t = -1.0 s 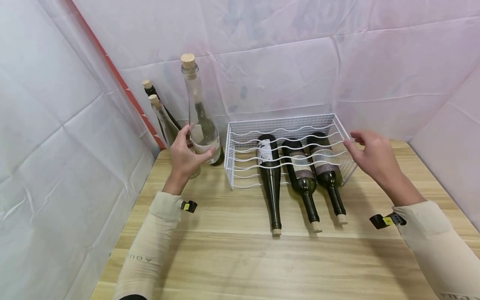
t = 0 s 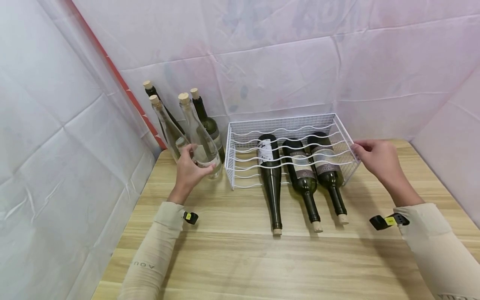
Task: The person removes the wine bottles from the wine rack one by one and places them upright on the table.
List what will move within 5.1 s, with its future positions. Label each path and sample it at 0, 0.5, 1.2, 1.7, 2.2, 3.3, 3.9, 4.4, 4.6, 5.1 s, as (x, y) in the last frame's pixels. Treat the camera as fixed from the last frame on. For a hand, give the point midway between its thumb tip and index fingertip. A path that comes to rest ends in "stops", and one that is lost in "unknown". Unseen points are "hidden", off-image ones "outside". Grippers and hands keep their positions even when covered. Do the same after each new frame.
left hand: (211, 156) (216, 159) (217, 159) (217, 158) (217, 158) (206, 153) (223, 168) (250, 186) (258, 189) (275, 182)

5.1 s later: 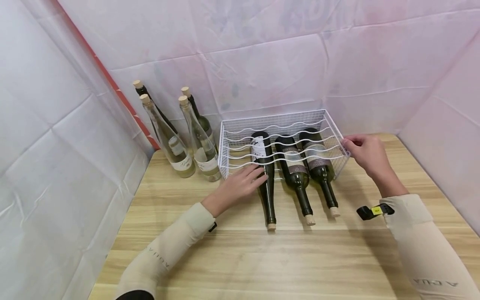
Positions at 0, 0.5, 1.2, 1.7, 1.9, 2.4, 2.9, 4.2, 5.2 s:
tall tapered green bottle with white label: (265, 172) (266, 172) (266, 172) (264, 172) (264, 172) (262, 173) (260, 174) (250, 181) (239, 185)
left hand: (268, 179) (277, 177) (279, 183) (276, 182) (275, 182) (273, 184) (269, 181) (255, 190) (244, 194)

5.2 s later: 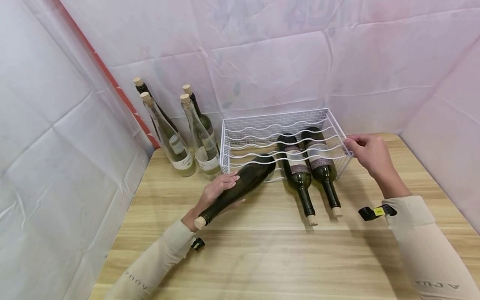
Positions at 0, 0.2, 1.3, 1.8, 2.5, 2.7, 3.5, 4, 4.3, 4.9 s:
tall tapered green bottle with white label: (241, 185) (240, 183) (235, 177) (235, 170) (237, 162) (240, 159) (249, 151) (256, 151) (260, 152) (263, 150)
left hand: (246, 194) (243, 192) (238, 179) (240, 168) (243, 158) (245, 154) (256, 144) (264, 144) (269, 146) (275, 144)
right hand: (356, 139) (357, 139) (357, 139) (356, 137) (354, 133) (347, 136) (310, 153) (295, 163) (288, 169) (281, 169)

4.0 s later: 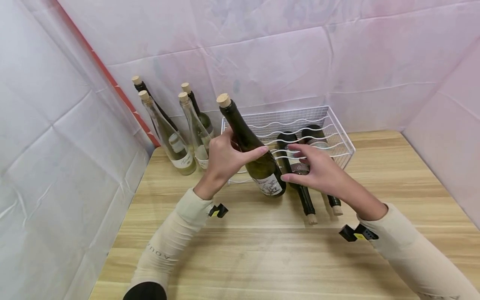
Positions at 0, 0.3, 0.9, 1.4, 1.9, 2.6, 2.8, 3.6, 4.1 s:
tall tapered green bottle with white label: (254, 150) (259, 151) (262, 149) (265, 148) (269, 145) (284, 142) (292, 137) (318, 129) (341, 127)
left hand: (263, 143) (268, 144) (274, 143) (277, 143) (279, 141) (284, 145) (288, 152) (299, 174) (299, 179)
right hand: (294, 162) (287, 167) (280, 168) (279, 166) (284, 165) (297, 163) (304, 159) (329, 155) (351, 155)

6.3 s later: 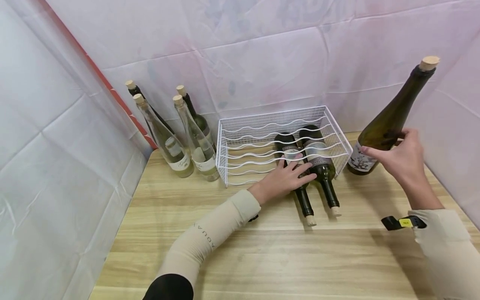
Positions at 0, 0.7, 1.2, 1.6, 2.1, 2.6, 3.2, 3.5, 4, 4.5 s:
tall tapered green bottle with white label: (388, 125) (383, 120) stops
left hand: (314, 177) (314, 176) (313, 175) (313, 175) (311, 174) (311, 173) (310, 172) (307, 171) (304, 172) (301, 174)
right hand: (390, 140) (387, 133) (387, 128) (387, 127) (389, 129) (398, 131) (397, 133) (394, 134) (388, 137) (381, 142)

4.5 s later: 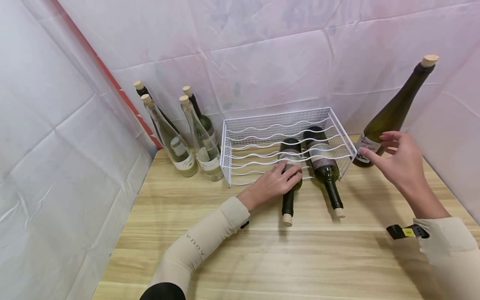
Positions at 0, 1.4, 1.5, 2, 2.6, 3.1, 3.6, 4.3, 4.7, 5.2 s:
dark wine bottle with gray-purple label: (290, 174) (287, 177) (287, 177) (285, 177) (283, 179) (281, 178) (281, 176) (280, 173) stops
left hand: (305, 175) (296, 181) (297, 183) (297, 185) (294, 183) (292, 180) (291, 178) (292, 176) stops
right hand: (385, 143) (361, 150) (361, 150) (357, 153) (343, 157) (328, 165) (316, 171) (301, 179) (295, 180) (294, 177)

